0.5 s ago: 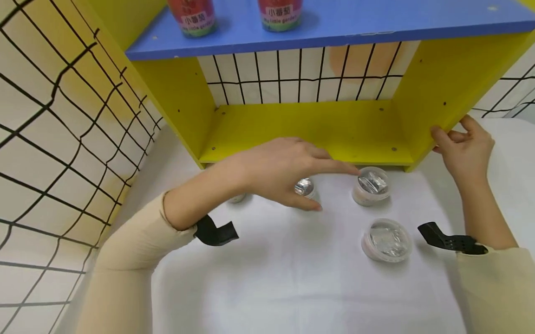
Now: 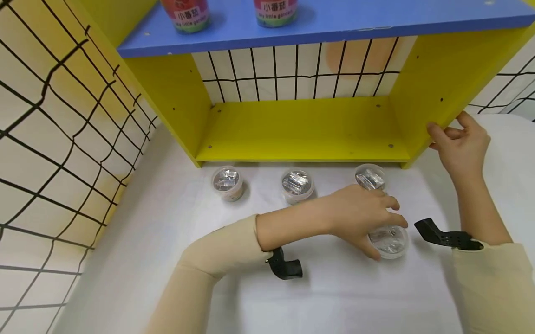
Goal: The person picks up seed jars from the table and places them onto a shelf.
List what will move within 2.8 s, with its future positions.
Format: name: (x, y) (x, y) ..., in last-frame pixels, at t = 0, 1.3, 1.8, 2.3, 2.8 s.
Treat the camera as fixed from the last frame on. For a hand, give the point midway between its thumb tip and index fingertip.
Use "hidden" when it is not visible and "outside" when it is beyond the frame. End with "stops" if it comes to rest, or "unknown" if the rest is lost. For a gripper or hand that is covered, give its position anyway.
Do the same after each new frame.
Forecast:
wide seed jar with pink and green label: (387, 239) (391, 241) (390, 241) (385, 240) (362, 222)
left hand: (394, 244) (399, 248) (399, 248) (392, 248) (371, 230)

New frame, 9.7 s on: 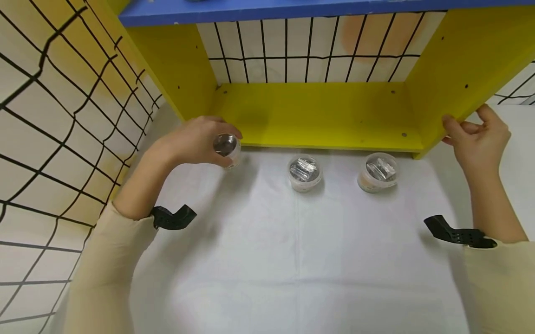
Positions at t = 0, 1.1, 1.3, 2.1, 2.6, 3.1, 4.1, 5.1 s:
small seed jar with yellow label: (227, 148) (231, 114) stops
left hand: (241, 154) (244, 113) (243, 112) (260, 128) (281, 166) (317, 170) (320, 178) (315, 170)

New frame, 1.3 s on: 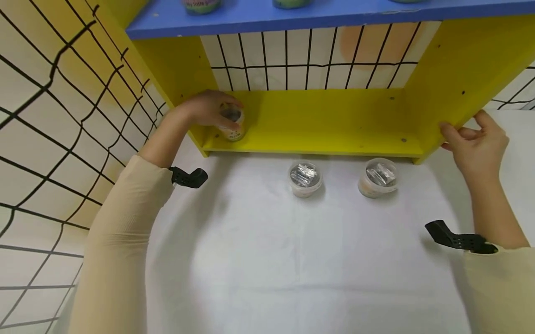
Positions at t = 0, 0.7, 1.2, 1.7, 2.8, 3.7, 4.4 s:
small seed jar with pale label: (305, 178) (305, 178) (305, 178) (306, 177) (309, 178) (301, 171) (297, 117)
left hand: (245, 119) (260, 134) (281, 171) (316, 175) (320, 183) (314, 175) (310, 115)

